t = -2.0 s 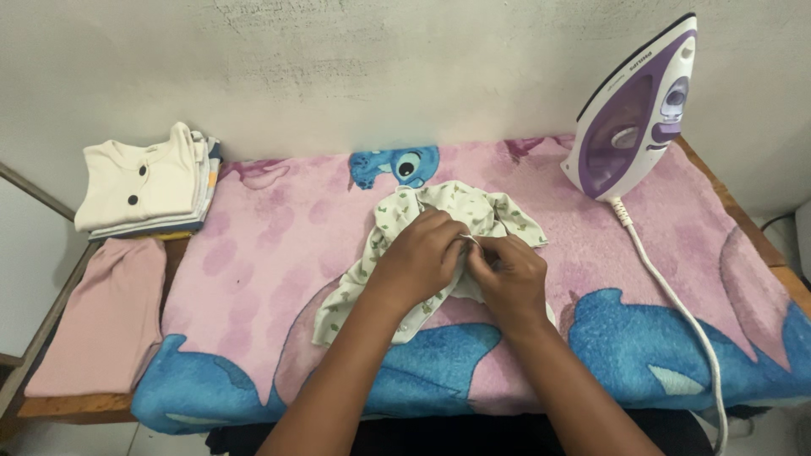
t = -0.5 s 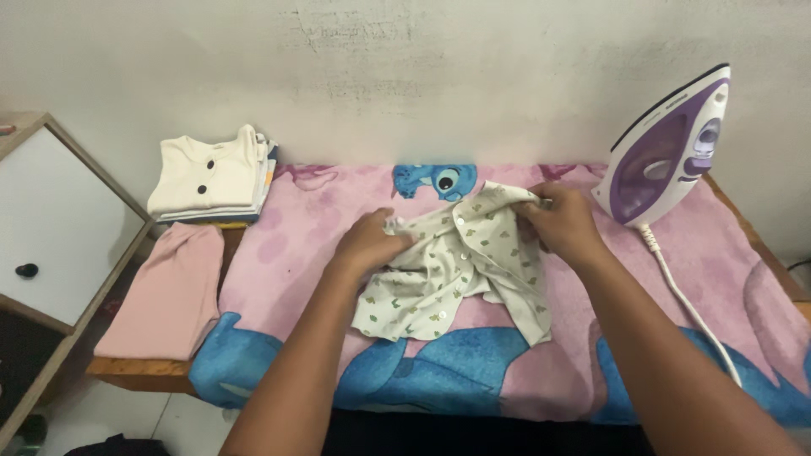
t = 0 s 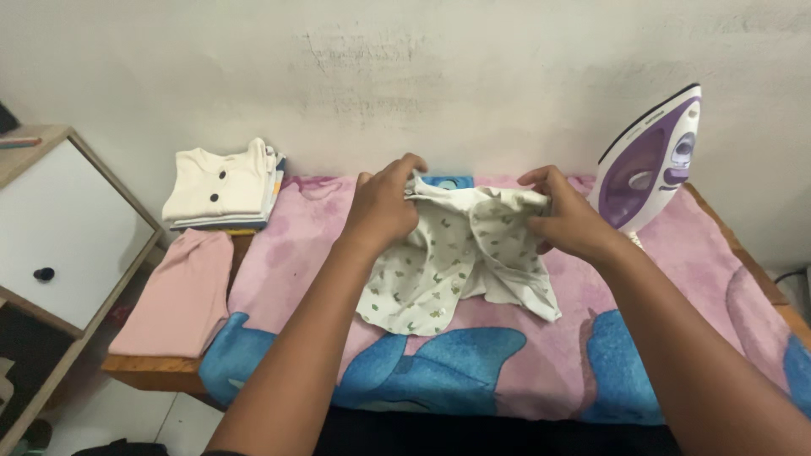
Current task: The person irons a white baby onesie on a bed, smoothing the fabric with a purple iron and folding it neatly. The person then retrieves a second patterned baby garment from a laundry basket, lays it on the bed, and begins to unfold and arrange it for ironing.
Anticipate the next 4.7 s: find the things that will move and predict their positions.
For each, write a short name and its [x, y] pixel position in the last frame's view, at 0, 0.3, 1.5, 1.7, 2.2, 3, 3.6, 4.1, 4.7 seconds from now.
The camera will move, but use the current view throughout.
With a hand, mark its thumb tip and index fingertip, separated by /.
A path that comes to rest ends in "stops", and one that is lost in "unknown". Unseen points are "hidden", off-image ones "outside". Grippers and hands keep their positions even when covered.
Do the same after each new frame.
white baby shirt with green print: [454, 253] [461, 246] [469, 206] [476, 206] [486, 176] [429, 272] stops
left hand: [408, 204]/[420, 183] [436, 192]/[431, 189] [412, 130]/[409, 130] [428, 115]/[420, 124] [430, 70]/[435, 101] [425, 262]/[423, 263] [427, 259]/[424, 252] [426, 253]/[425, 258] [431, 251]/[430, 256]
right hand: [528, 220]/[527, 186] [538, 174]/[529, 178] [537, 148]/[547, 141] [545, 142]/[549, 138] [567, 82]/[566, 71] [435, 261]/[438, 249] [442, 259]/[445, 251] stops

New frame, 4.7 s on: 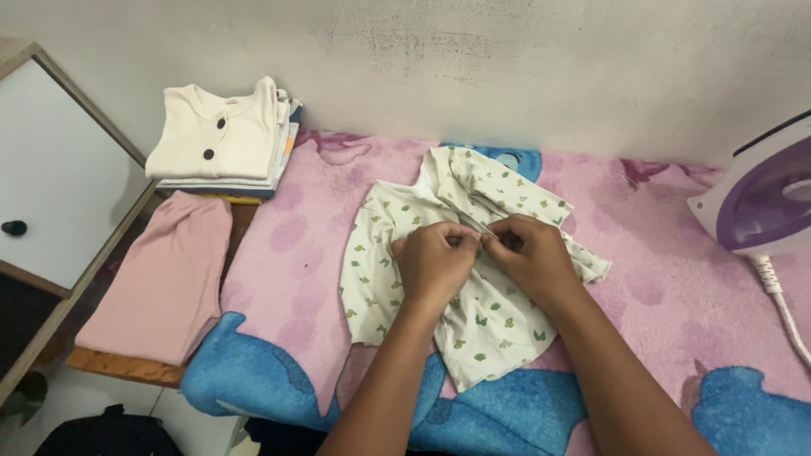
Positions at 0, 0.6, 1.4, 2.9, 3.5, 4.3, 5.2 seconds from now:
white baby shirt with green print: [471, 260] [475, 262] [477, 264] [478, 265] [470, 255] [464, 237] [460, 243]
left hand: [476, 234]/[472, 239] [478, 235]/[474, 241] [480, 233]/[474, 240] [482, 241]/[491, 224] [482, 240]/[482, 218] [492, 263]/[489, 261] [501, 251]/[502, 256]
right hand: [485, 241]/[488, 232] [485, 247]/[492, 230] [488, 244]/[492, 232] [493, 241]/[499, 229] [519, 257]/[518, 247] [512, 254]/[512, 247] [515, 261]/[513, 249]

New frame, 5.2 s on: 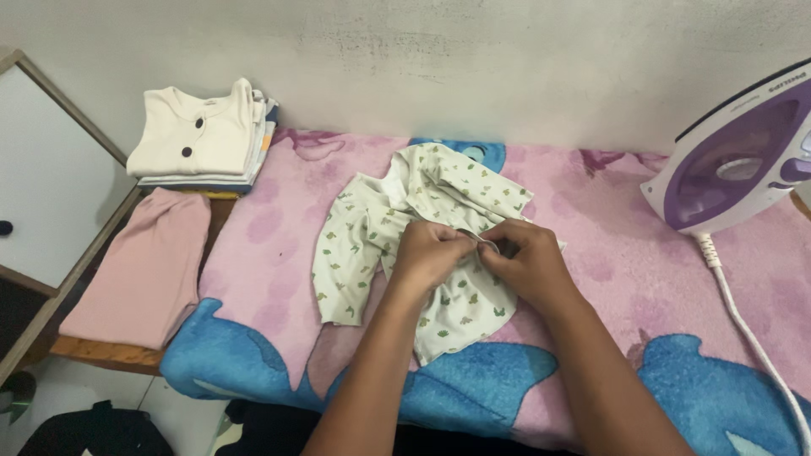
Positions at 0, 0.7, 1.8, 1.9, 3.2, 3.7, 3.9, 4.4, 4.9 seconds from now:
left hand: [471, 242]/[473, 247] [461, 237]/[456, 210] [471, 246]/[476, 230] [469, 248]/[478, 230] [486, 265]/[479, 266] [493, 256]/[491, 259] [494, 256]/[491, 258] [489, 255]/[490, 260] [492, 258]/[500, 249]
right hand: [484, 250]/[483, 240] [480, 248]/[484, 233] [485, 241]/[492, 233] [484, 245]/[490, 237] [498, 264]/[503, 263] [505, 255]/[504, 250] [504, 258]/[502, 251] stops

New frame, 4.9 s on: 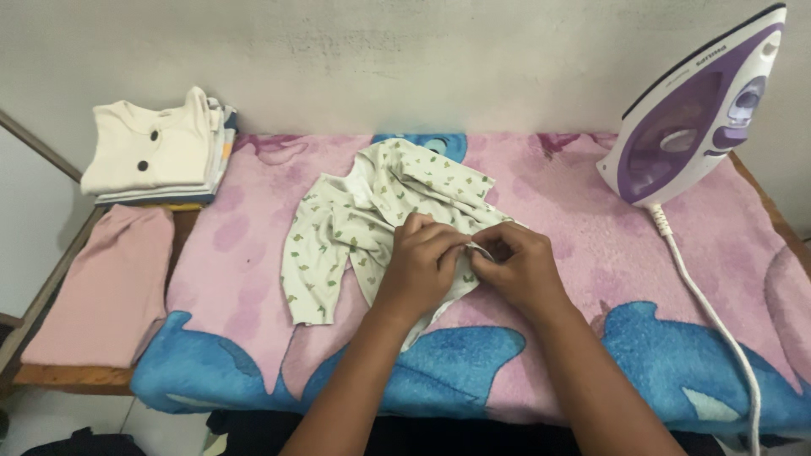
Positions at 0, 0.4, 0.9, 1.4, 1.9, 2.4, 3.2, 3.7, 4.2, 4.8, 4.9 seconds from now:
white baby shirt with green print: [399, 228] [396, 225] [394, 226] [400, 227] [396, 222] [394, 224] [398, 229] [420, 233] [407, 193] [449, 179] [455, 192]
left hand: [461, 248]/[468, 239] [458, 252]/[464, 245] [457, 251]/[463, 245] [459, 250]/[468, 235] [462, 251]/[459, 245] [457, 248]/[462, 237] [458, 251]/[466, 243] [349, 218]/[322, 205] [301, 140]/[298, 144] [366, 126]/[340, 150] [374, 193]/[360, 194]
right hand: [474, 254]/[477, 240] [475, 250]/[474, 235] [478, 249]/[478, 237] [475, 250]/[478, 237] [476, 249]/[477, 233] [477, 247]/[478, 233] [476, 252]/[483, 237] [399, 332]/[437, 313] [511, 190]/[522, 194] [585, 61]/[587, 38] [576, 79]/[576, 51]

